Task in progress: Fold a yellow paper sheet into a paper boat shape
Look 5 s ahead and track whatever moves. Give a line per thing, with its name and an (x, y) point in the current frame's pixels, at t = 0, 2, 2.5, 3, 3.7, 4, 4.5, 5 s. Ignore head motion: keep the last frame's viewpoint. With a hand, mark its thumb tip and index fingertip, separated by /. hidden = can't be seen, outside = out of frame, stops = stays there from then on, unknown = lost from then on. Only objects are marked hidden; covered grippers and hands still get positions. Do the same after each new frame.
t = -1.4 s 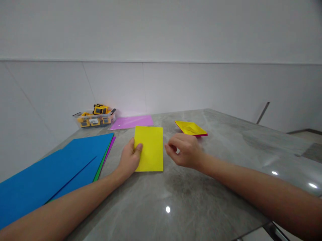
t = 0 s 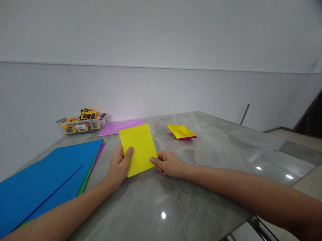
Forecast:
folded yellow paper sheet: (138, 149) (286, 63) (235, 105) (146, 146) (140, 153) (147, 138) (149, 140) (150, 140)
left hand: (135, 147)/(134, 142) (134, 150)/(132, 147) (133, 150)/(130, 146) (138, 145)/(140, 143) (139, 149)/(136, 145) (137, 150)/(140, 154) (145, 156)/(145, 169) (149, 168)/(147, 178)
right hand: (149, 159)/(156, 167) outside (257, 90)/(251, 92) (158, 143)/(165, 151) (146, 170)/(159, 177) (147, 156)/(154, 167) (151, 168)/(150, 171) (150, 171)/(151, 176)

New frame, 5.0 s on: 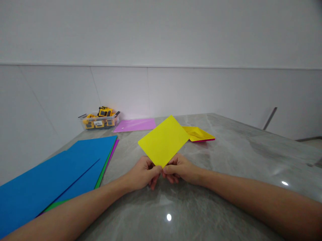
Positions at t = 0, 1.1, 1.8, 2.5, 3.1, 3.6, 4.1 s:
folded yellow paper sheet: (165, 141) (168, 146) (168, 161) (170, 165) (164, 173) (160, 163) (157, 160)
left hand: (163, 169)/(161, 179) (160, 166)/(156, 175) (154, 154)/(156, 148) (158, 155)/(155, 157) (154, 151)/(152, 161) (147, 145)/(146, 155) (144, 144)/(144, 153)
right hand: (164, 172)/(165, 177) (183, 133)/(184, 134) (177, 140)/(181, 146) (177, 141)/(180, 142) (173, 145)/(171, 151) (166, 165)/(161, 178) (167, 177)/(157, 178)

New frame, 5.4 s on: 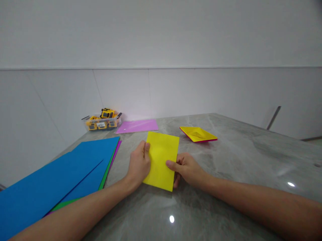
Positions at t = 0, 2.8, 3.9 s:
folded yellow paper sheet: (162, 161) (157, 171) (160, 167)
left hand: (148, 145)/(149, 153) (162, 152)/(161, 163) (159, 154)/(161, 150)
right hand: (163, 164)/(164, 175) (169, 150)/(162, 144) (171, 148)/(173, 148)

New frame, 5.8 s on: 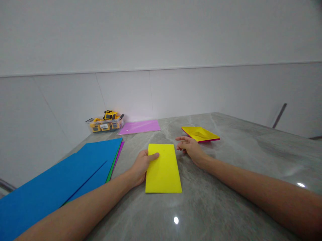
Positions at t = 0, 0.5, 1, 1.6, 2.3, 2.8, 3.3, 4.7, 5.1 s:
folded yellow paper sheet: (163, 168) (163, 168) (164, 167) (173, 164) (171, 182) (171, 182) (172, 183) (173, 190) (174, 192)
left hand: (162, 156)/(164, 152) (162, 156)/(164, 152) (164, 156)/(163, 151) (162, 165)/(161, 155) (165, 199)/(159, 166) (163, 202)/(161, 168) (161, 207)/(161, 168) (166, 202)/(157, 162) (163, 195)/(154, 162)
right hand: (178, 146)/(175, 142) (180, 147)/(173, 140) (176, 155)/(170, 146) (180, 154)/(176, 153) (174, 176)/(157, 155) (174, 175)/(162, 152) (173, 177)/(162, 154) (163, 182)/(152, 170) (164, 183)/(156, 166)

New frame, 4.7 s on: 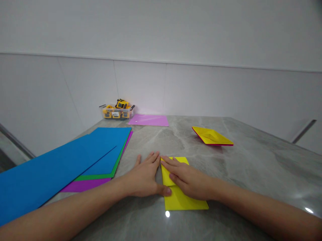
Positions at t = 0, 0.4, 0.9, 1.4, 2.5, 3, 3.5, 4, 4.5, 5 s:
folded yellow paper sheet: (180, 185) (181, 188) (181, 189) (176, 182) (174, 184) (174, 179) (173, 180) (172, 180) (170, 165) (172, 170)
left hand: (172, 194)/(165, 156) (170, 188)/(162, 156) (168, 179)/(164, 157) (167, 156)/(176, 155) (164, 152)/(169, 159) (161, 150)/(160, 161) (160, 148)/(159, 161) (162, 148)/(163, 160) (163, 153)/(164, 149) (167, 155)/(163, 171)
right hand: (171, 176)/(160, 162) (171, 177)/(164, 160) (171, 175)/(164, 157) (173, 189)/(163, 159) (180, 196)/(159, 161) (176, 187)/(157, 167) (176, 186)/(157, 168) (172, 183)/(163, 160) (168, 172)/(164, 164) (170, 168)/(164, 165)

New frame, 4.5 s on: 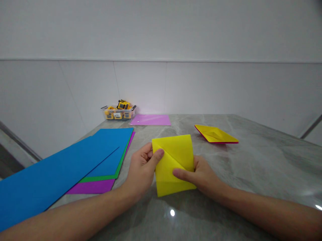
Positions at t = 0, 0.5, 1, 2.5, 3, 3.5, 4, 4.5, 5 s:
folded yellow paper sheet: (174, 165) (176, 170) (176, 172) (176, 170) (176, 177) (176, 175) (173, 175) (170, 173) (168, 170)
left hand: (166, 153)/(168, 149) (170, 154)/(167, 171) (171, 160)/(165, 179) (168, 156)/(164, 177) (172, 163)/(175, 164) (176, 162)/(177, 161) (177, 163)/(174, 156) (172, 159)/(171, 154) (171, 157)/(168, 153)
right hand: (172, 172)/(167, 163) (173, 167)/(168, 165) (176, 169)/(167, 165) (175, 170)/(168, 167) (175, 175)/(168, 171) (173, 168)/(170, 167) (173, 172)/(166, 165) (173, 170)/(165, 166) (175, 176)/(167, 176)

